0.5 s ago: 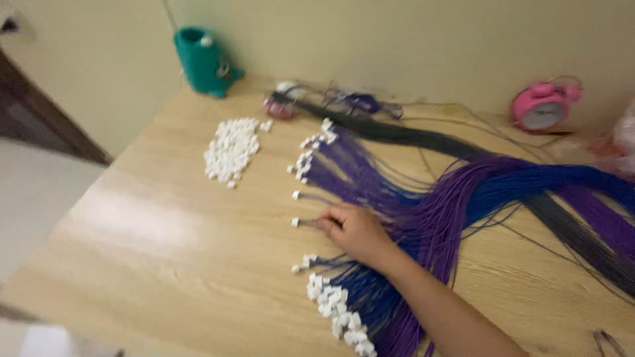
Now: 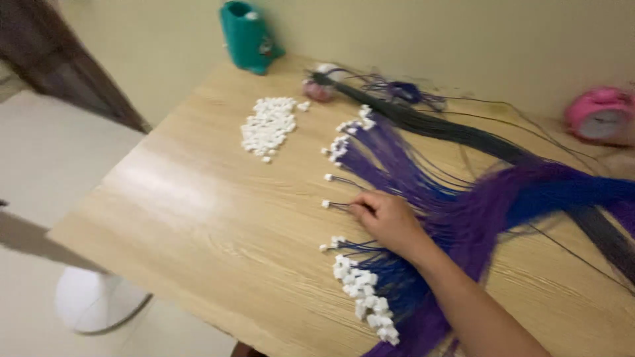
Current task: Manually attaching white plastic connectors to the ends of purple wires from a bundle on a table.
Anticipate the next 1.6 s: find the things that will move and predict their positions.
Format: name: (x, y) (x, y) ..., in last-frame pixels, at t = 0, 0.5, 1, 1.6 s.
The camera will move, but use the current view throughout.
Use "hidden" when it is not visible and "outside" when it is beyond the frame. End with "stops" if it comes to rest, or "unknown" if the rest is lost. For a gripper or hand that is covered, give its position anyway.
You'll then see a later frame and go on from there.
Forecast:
small white plastic connector: (322, 248) (322, 248) (333, 227) (345, 203)

